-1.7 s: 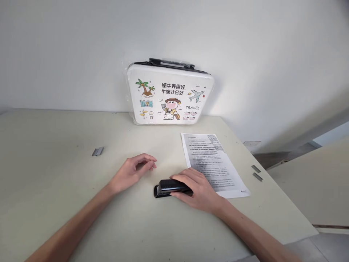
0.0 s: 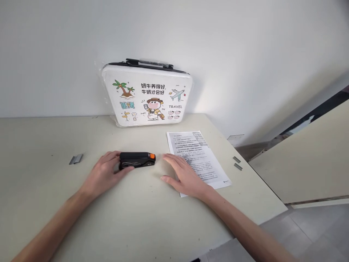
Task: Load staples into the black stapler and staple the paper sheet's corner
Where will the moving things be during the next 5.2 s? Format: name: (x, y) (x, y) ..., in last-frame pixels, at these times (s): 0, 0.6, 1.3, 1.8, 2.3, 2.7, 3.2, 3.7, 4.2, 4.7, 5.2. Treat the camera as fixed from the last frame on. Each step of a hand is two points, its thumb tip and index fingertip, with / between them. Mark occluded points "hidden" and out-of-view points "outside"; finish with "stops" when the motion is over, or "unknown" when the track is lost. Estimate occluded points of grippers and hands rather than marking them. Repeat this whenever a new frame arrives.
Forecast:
black stapler with orange button: (135, 160) (117, 144) (114, 143) (114, 144) (129, 157) (147, 185) (148, 188) stops
left hand: (131, 166)/(127, 165) (115, 151)/(106, 156) (113, 150)/(105, 152) (110, 149)/(105, 153) (122, 161)/(116, 167) (137, 188)/(138, 188) (121, 198)/(126, 186) (114, 183)/(120, 184) (108, 177)/(114, 177) (110, 179)/(116, 180) (101, 175)/(107, 175)
right hand: (163, 178)/(161, 159) (165, 172)/(164, 159) (169, 166)/(168, 155) (170, 167)/(166, 162) (172, 164)/(168, 162) (170, 168)/(166, 166) (167, 177)/(157, 176) (168, 179)/(157, 176) (168, 178)/(157, 176) (166, 180)/(157, 179) (168, 181)/(158, 179)

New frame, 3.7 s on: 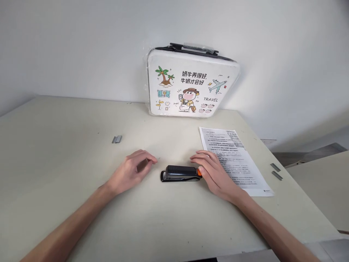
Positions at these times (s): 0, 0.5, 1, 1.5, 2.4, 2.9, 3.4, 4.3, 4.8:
black stapler with orange button: (181, 174) (181, 174) (181, 174) (182, 175) (184, 174) (188, 167) (187, 167) (193, 160) (192, 155)
short gray staple strip: hidden hidden hidden hidden hidden hidden (159, 162) (158, 171) (154, 169)
left hand: (151, 162)/(155, 164) (147, 156)/(150, 157) (148, 158)/(152, 160) (140, 153)/(144, 154) (151, 150)/(160, 156) (151, 151)/(167, 154) (153, 152)/(166, 154) (170, 174)/(173, 155) (167, 172)/(171, 156)
right hand: (202, 168)/(190, 164) (202, 168)/(190, 163) (202, 169)/(191, 166) (202, 171)/(190, 167) (193, 179)/(193, 172) (204, 171)/(197, 171) (201, 173)/(193, 176) (210, 167)/(204, 168) (203, 162)/(201, 157)

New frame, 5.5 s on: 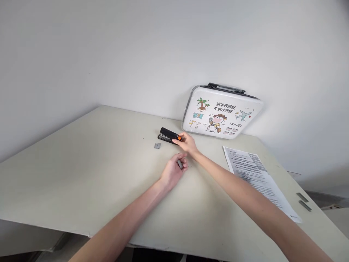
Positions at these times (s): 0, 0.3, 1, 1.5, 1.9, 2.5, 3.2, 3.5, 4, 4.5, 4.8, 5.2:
black stapler with orange button: (170, 137) (169, 132) (169, 132) (169, 132) (169, 132) (169, 132) (169, 132) (169, 132) (169, 132) (169, 132) (173, 130) (220, 152)
printed paper sheet: (255, 180) (255, 180) (255, 180) (255, 180) (255, 180) (252, 171) (196, 188) (191, 184) (184, 175) (187, 173) stops
short gray staple strip: (180, 164) (180, 163) (248, 176) (296, 186) (296, 185) (297, 188) stops
left hand: (182, 154)/(186, 156) (174, 150)/(184, 152) (186, 147)/(190, 150) (186, 142)/(185, 140) (187, 138)/(186, 137) (189, 143)/(188, 144) (203, 173)/(202, 161) (196, 164)/(194, 156) (189, 157)/(186, 149) (176, 131)/(175, 123) (176, 130)/(172, 127) (222, 153)/(218, 148)
right hand: (173, 139)/(177, 138) (181, 142)/(182, 138) (248, 178)/(245, 171) (293, 187)/(294, 184) (294, 187)/(294, 182) (280, 194)/(272, 181) (221, 206)/(212, 193) (215, 169)/(210, 164) (214, 168)/(210, 162) (218, 163)/(214, 161) (221, 161)/(216, 160) (236, 151)/(232, 152)

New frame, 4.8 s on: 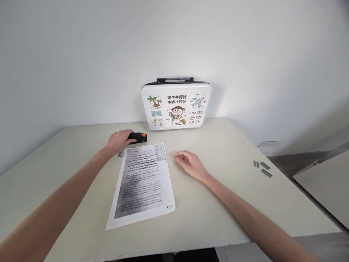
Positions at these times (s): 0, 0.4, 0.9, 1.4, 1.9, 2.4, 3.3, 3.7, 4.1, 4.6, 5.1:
black stapler with orange button: (135, 138) (175, 150) (194, 165) stops
silver staple strip: (119, 154) (119, 154) (119, 154) (119, 154) (119, 154) (119, 154) (119, 154) (119, 154) (121, 154) (108, 145) (151, 149)
left hand: (136, 138)/(134, 136) (174, 151)/(172, 147) (194, 168)/(194, 159) (169, 175)/(167, 158) (170, 176)/(169, 159) (169, 175)/(169, 160) (163, 170)/(163, 168) (125, 156)/(122, 150) (121, 156)/(120, 152) (110, 146)/(111, 148) (151, 146)/(158, 147)
right hand: (177, 159)/(175, 158) (192, 145)/(191, 146) (198, 151)/(196, 151) (197, 152)/(195, 153) (196, 153)/(194, 156) (197, 151)/(195, 154) (190, 169)/(191, 164) stops

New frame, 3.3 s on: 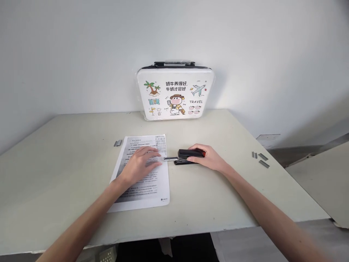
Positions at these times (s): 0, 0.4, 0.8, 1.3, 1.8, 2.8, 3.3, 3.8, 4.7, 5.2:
black stapler with orange button: (190, 156) (189, 157) (189, 158) (189, 157) (190, 156) (190, 156) (189, 154) (191, 157) (185, 166) (186, 164)
silver staple strip: (116, 143) (116, 143) (115, 144) (101, 134) (147, 138) (170, 155) (169, 154) hidden hidden hidden
left hand: (159, 160)/(160, 158) (120, 147)/(116, 140) (115, 146)/(115, 143) (102, 135)/(104, 137) (147, 134)/(154, 137) (173, 159)/(176, 157) (170, 158)/(171, 156) (170, 164)/(170, 160) (176, 174)/(174, 168) (173, 166)/(170, 157)
right hand: (188, 159)/(188, 155) (187, 159)/(188, 155) (187, 159)/(188, 156) (186, 159)/(187, 156) (187, 158)/(188, 155) (188, 157)/(188, 155) (188, 157)/(187, 153) (189, 159)/(187, 155) (184, 171)/(183, 164) (185, 168)/(184, 162)

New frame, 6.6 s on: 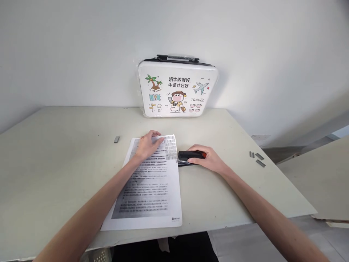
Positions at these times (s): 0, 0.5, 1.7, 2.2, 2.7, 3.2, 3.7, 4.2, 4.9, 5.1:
black stapler with orange button: (190, 158) (189, 159) (184, 161) (181, 161) (183, 160) (182, 160) (183, 160) (186, 160) (190, 159) (183, 160)
left hand: (163, 138)/(160, 137) (168, 168)/(172, 164) (173, 185)/(180, 171) stops
right hand: (188, 161)/(188, 156) (189, 145)/(185, 149) (169, 149)/(169, 147) (168, 149)/(168, 144) (171, 147)/(170, 144) (171, 148)/(169, 145) (170, 150)/(169, 146) (172, 151)/(168, 145) (169, 152)/(165, 145) (172, 148)/(169, 142)

